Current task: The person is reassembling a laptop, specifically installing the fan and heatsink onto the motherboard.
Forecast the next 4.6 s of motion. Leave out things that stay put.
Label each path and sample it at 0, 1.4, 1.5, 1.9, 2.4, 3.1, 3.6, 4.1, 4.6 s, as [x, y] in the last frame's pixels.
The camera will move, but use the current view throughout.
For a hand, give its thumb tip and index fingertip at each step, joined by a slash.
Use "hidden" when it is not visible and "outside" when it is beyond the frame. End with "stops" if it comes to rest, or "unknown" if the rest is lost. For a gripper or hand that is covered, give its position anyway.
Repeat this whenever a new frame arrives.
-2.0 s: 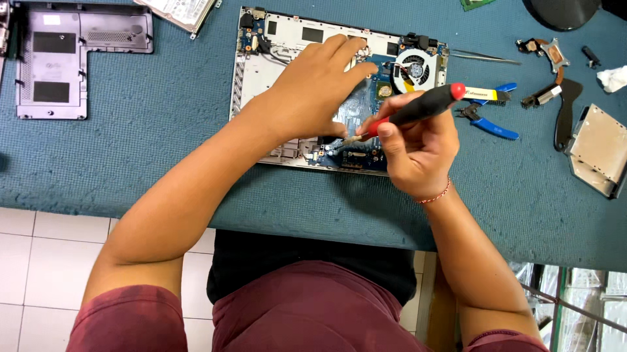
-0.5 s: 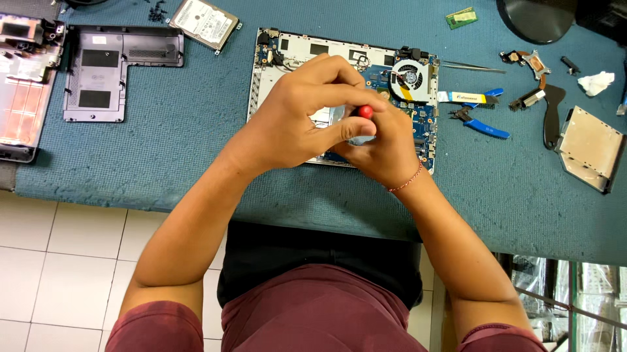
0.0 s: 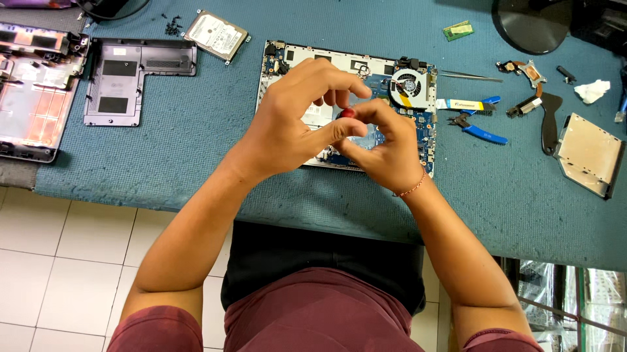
red and black screwdriver: [347, 116] [358, 122] [359, 122] [351, 120] [348, 117] [350, 125] [410, 85] [525, 54] [493, 71]
left hand: [369, 128]/[362, 96] [375, 137]/[371, 92] [374, 134]/[374, 94] [351, 105]/[368, 92] [355, 111]/[369, 97] [347, 115]/[373, 116] [402, 98]/[431, 52] [445, 64]/[453, 55] [436, 59]/[438, 51]
right hand: [336, 134]/[350, 123] [343, 141]/[362, 115] [334, 137]/[354, 118] [339, 131]/[363, 139] [338, 134]/[337, 110] [341, 144]/[340, 143] [392, 113]/[395, 93] [516, 53]/[520, 46] [485, 72]/[494, 68]

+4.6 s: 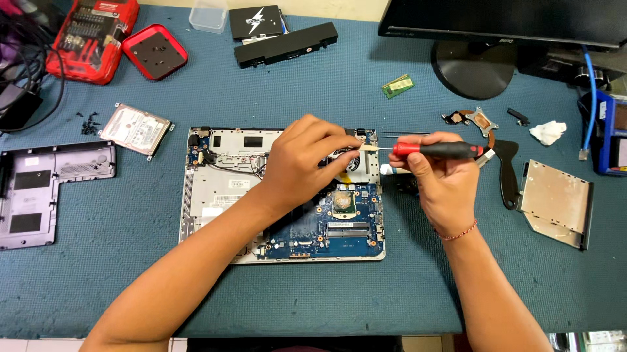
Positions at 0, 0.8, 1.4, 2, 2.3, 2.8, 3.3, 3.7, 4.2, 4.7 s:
red and black screwdriver: [423, 150] [424, 153] [425, 153] [425, 152] [423, 153] [426, 152] [444, 159] [443, 162] stops
left hand: [355, 150]/[355, 143] [353, 145]/[355, 142] [357, 147]/[352, 143] [356, 150]/[355, 145] [356, 150]/[354, 148] [359, 153]/[353, 151] [351, 152]/[342, 146] [353, 154]/[344, 148] [357, 155]/[349, 147] [355, 158]/[345, 151]
right hand: [414, 153]/[425, 144] [417, 156]/[428, 146] [420, 156]/[430, 145] [422, 157]/[427, 145] [420, 159]/[423, 147] [424, 157]/[426, 146] [445, 164]/[457, 152] [440, 166]/[454, 156] [449, 165]/[463, 155] [443, 168]/[459, 158]

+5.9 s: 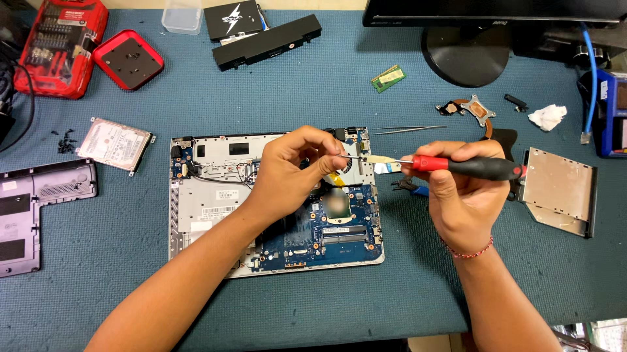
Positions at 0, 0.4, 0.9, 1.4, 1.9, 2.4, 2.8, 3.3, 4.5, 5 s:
red and black screwdriver: [445, 165] [450, 159] [445, 163] [451, 160] [454, 161] [453, 165] [444, 170] [443, 173] [438, 164] [409, 174]
left hand: [350, 159]/[338, 154] [350, 163]/[340, 160] [350, 163]/[343, 160] [349, 162]/[344, 156] [349, 163]/[345, 162] [347, 161]/[344, 158] [344, 158]/[340, 154] [342, 156]/[341, 152] [342, 174]/[343, 159] [336, 178]/[339, 160]
right hand: [441, 170]/[462, 158] [449, 161]/[461, 151] [442, 163]/[457, 154] [452, 158]/[465, 151] [450, 160]/[467, 150] [447, 166]/[468, 155] [436, 180]/[458, 166] [433, 183]/[456, 170] [423, 167]/[439, 154] [384, 185]/[403, 158]

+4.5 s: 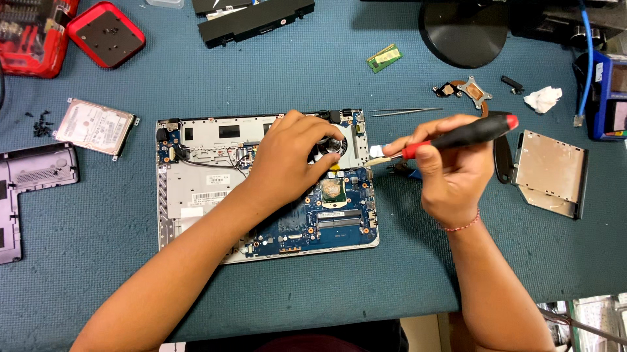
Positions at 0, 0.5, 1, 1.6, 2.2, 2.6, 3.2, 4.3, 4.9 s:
red and black screwdriver: [438, 144] [407, 155] [401, 158] [379, 156] [380, 138] [370, 136] [372, 142] [370, 149] [421, 115]
left hand: [337, 156]/[339, 140] [331, 161]/[334, 142] [333, 161]/[334, 141] [345, 143]/[348, 131] [389, 141]/[401, 137] [385, 140]/[400, 113] [374, 142]/[413, 124] [388, 175]/[396, 136] [364, 125]/[368, 109]
right hand: [422, 147]/[438, 134] [381, 167]/[401, 138] [378, 171]/[394, 142] [355, 168]/[370, 146] [359, 158]/[365, 142] [359, 159]/[363, 150] [363, 160]/[372, 156] [363, 164]/[378, 158] [395, 130]/[406, 109]

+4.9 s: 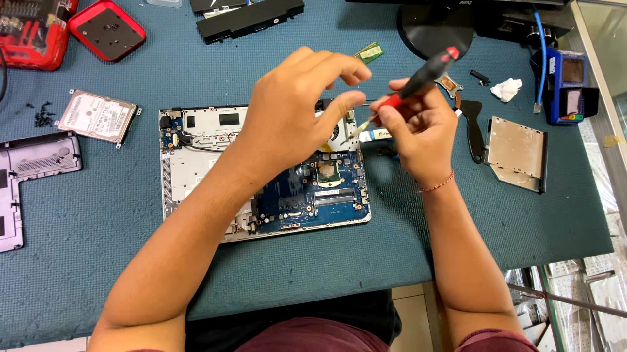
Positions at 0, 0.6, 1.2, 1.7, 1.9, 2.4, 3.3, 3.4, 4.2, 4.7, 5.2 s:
red and black screwdriver: [405, 93] [426, 95] [431, 92] [441, 94] [442, 95] [443, 97] [444, 100] [444, 102] [412, 45] [390, 44] [375, 64]
tiny black screw: hidden hidden hidden [356, 92] [356, 93] [355, 94] [354, 90] [352, 90] [337, 86] [338, 84] hidden
left hand: [360, 95]/[363, 81] [360, 109]/[352, 103] [360, 101]/[369, 101] [364, 100]/[352, 96] [359, 94]/[352, 94] [362, 96]/[354, 95] [357, 92]/[350, 89] [351, 88]/[349, 88] [331, 143]/[323, 109] [328, 148]/[322, 121] [325, 150]/[323, 121]
right hand: [383, 107]/[392, 88] [412, 97]/[419, 88] [420, 92]/[424, 84] [435, 92]/[439, 84] [435, 94]/[439, 86] [433, 95]/[436, 89] [432, 98]/[445, 91] [429, 99]/[441, 91] [392, 53]/[400, 40] [373, 54]/[377, 44] [357, 77]/[363, 64]

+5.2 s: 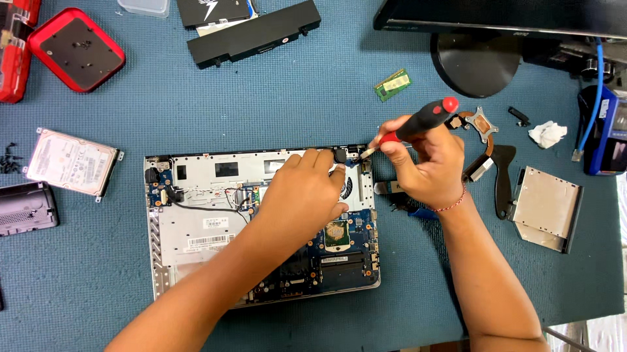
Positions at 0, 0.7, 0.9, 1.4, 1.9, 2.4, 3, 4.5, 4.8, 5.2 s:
red and black screwdriver: [407, 130] [409, 131] [408, 132] [405, 136] [391, 153] [403, 144] [405, 160] [418, 158] [411, 157] [415, 163]
left hand: [335, 205]/[336, 172] [342, 201]/[338, 171] [341, 198]/[338, 171] [339, 203]/[338, 171] [341, 202]/[340, 167] [448, 181]/[442, 137] [422, 166]/[461, 154] [444, 177]/[472, 146] [448, 177]/[462, 138] [422, 172]/[460, 164]
right hand: [382, 144]/[391, 126] [385, 142]/[392, 130] [384, 142]/[391, 131] [375, 147]/[386, 137] [370, 160]/[387, 153] [370, 146]/[390, 140] [389, 166]/[390, 156] [393, 166]/[396, 156] [384, 160]/[403, 153] [392, 166]/[399, 157]

